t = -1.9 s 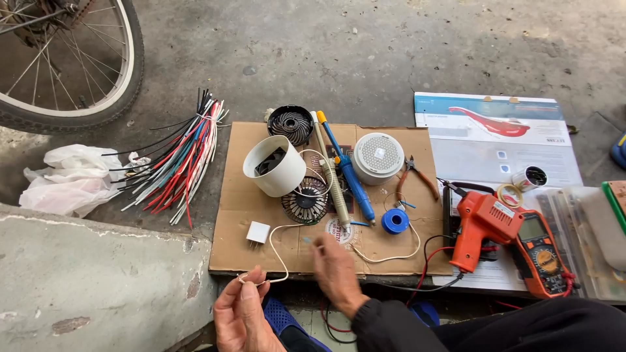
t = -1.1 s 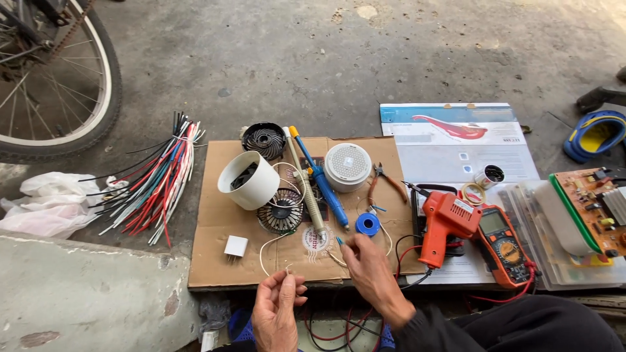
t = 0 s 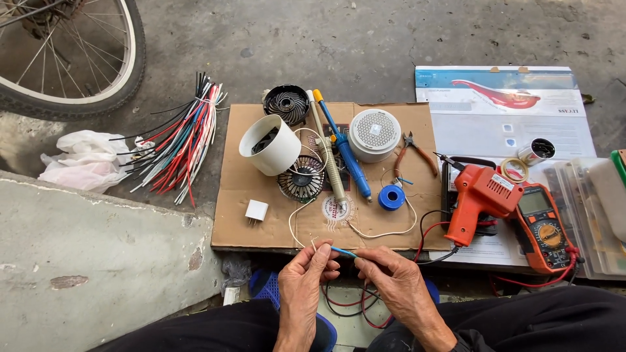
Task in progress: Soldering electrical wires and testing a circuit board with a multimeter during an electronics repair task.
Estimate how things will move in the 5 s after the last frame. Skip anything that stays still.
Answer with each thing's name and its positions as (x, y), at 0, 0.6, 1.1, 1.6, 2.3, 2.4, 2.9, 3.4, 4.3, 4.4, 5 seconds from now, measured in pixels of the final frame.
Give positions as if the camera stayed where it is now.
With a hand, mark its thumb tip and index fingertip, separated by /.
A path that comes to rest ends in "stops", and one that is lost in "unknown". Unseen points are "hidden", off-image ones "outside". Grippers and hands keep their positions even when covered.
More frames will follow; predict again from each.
blue heat-shrink tube: (343, 252) (344, 251) (344, 251) (349, 254) (368, 251) (370, 249) (366, 255) (363, 253) stops
left hand: (327, 248)/(331, 241) (326, 248)/(331, 241) (327, 249)/(334, 242) (338, 253)/(345, 247) (339, 257)/(342, 238) (340, 258)/(345, 239) (345, 260)/(343, 254) (345, 262)/(348, 253) (346, 262)/(350, 261) stops
right hand: (358, 264)/(351, 257) (361, 258)/(353, 256) (364, 257)/(353, 257) (361, 257)/(353, 252) (377, 245)/(375, 247) (379, 245)/(377, 246) (372, 246)/(370, 251) (367, 247)/(361, 252) stops

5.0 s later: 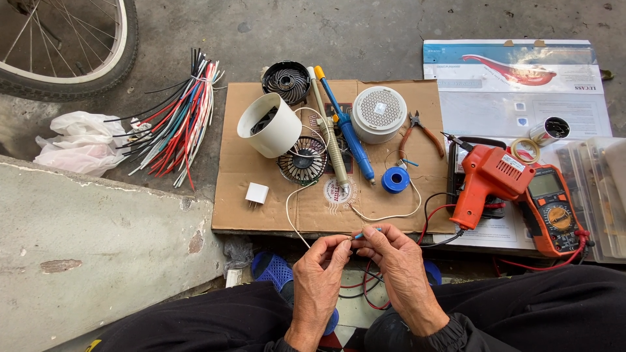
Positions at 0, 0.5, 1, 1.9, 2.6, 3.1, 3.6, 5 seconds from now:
left hand: (348, 244)/(353, 241) (350, 244)/(354, 241) (351, 245)/(354, 238) (349, 247)/(350, 245) (348, 252)/(342, 222) (348, 254)/(341, 221) (344, 252)/(345, 221) (351, 251)/(344, 226)
right hand: (369, 228)/(361, 232) (365, 229)/(358, 233) (364, 229)/(358, 233) (360, 231)/(354, 238) (356, 236)/(355, 241) (354, 239)/(354, 249) (356, 236)/(356, 243) (364, 228)/(363, 231)

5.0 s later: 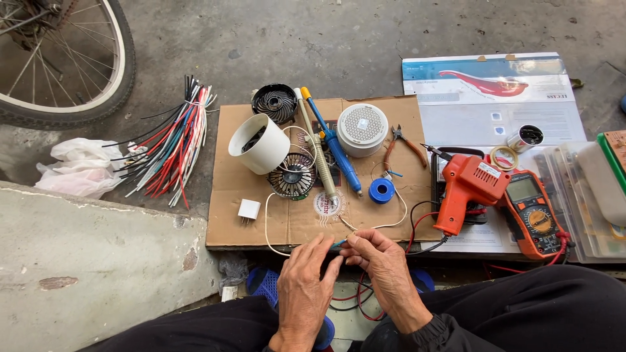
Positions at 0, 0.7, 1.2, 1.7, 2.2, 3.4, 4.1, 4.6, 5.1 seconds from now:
white fan power cord: (266, 219) (260, 223) (268, 220) (270, 219) (270, 219) (293, 219) (287, 212) stops
left hand: (339, 260)/(331, 237) (327, 243)/(318, 219) (336, 241)/(338, 238) (329, 236)/(334, 237) (316, 231)/(320, 233) (359, 222)/(360, 213) (342, 223)/(346, 225) (340, 224)/(343, 226) (345, 226)/(345, 228)
right hand: (351, 238)/(350, 241) (339, 239)/(337, 238) (343, 235)/(338, 235) (337, 238)/(335, 241) (345, 225)/(348, 221) (360, 222)/(362, 233) (349, 227)/(346, 227) (350, 229)/(348, 229) (353, 229)/(354, 228)

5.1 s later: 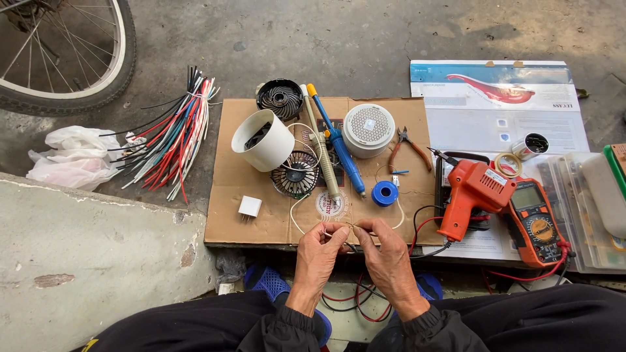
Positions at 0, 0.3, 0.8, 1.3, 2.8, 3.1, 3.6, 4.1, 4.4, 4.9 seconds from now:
right hand: (356, 232)/(357, 230) (356, 230)/(356, 239) (364, 224)/(360, 233) (362, 226)/(359, 233) (360, 230)/(359, 238) (367, 225)/(364, 230) (367, 226)/(364, 231) (363, 228)/(361, 231) (361, 229)/(359, 232) (355, 232)/(353, 240)

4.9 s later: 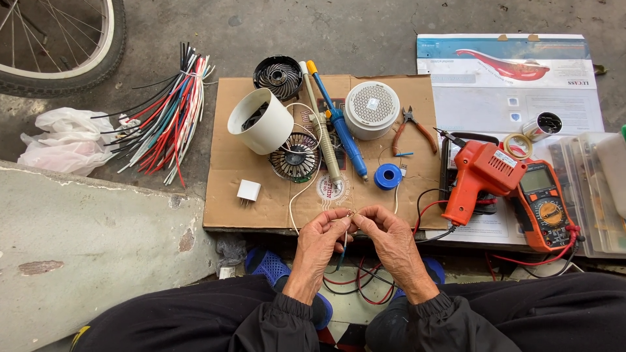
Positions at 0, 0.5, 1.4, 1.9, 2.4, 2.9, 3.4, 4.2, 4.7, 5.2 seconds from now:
white fan power cord: (291, 204) (289, 207) (285, 207) (279, 207) (280, 205) (279, 212) (254, 212) (269, 209) stops
short white USB cable: (396, 209) (395, 210) (397, 211) (393, 225) (396, 223) (396, 230) (390, 218) (397, 182) (398, 188) (397, 188)
left hand: (348, 220)/(350, 213) (350, 219)/(351, 215) (350, 217)/(351, 218) (346, 217)/(347, 223) (345, 216)/(345, 226) (344, 221)/(343, 231) (316, 213)/(314, 219) (351, 218)/(349, 220) (336, 221)/(339, 210) (332, 216)/(332, 214)
right hand: (355, 216)/(353, 224) (352, 217)/(350, 218) (351, 222)/(350, 222) (378, 230)/(379, 234) unknown

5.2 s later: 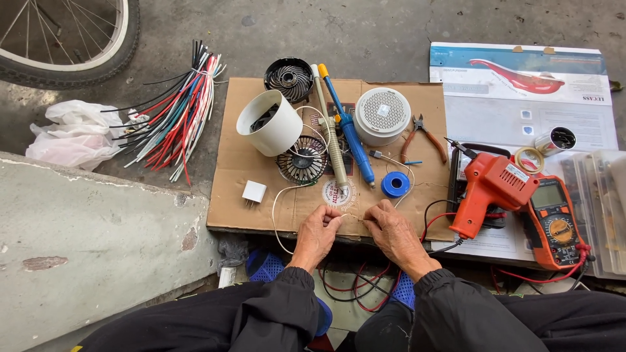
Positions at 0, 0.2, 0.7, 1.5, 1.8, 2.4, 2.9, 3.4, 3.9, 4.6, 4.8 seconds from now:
white fan power cord: (273, 210) (278, 210) (287, 210) (290, 213) (292, 213) (293, 214) (292, 214) (286, 211) (281, 209) (283, 207) (286, 208)
left hand: (339, 220)/(339, 217) (341, 215)/(337, 211) (358, 210)/(356, 217) (358, 213)/(358, 215) (358, 212)/(359, 215) (361, 213)/(357, 220) (360, 214)/(358, 218) (350, 210)/(352, 213) (360, 222)/(360, 215) (357, 219)/(359, 223) (359, 220)/(360, 222)

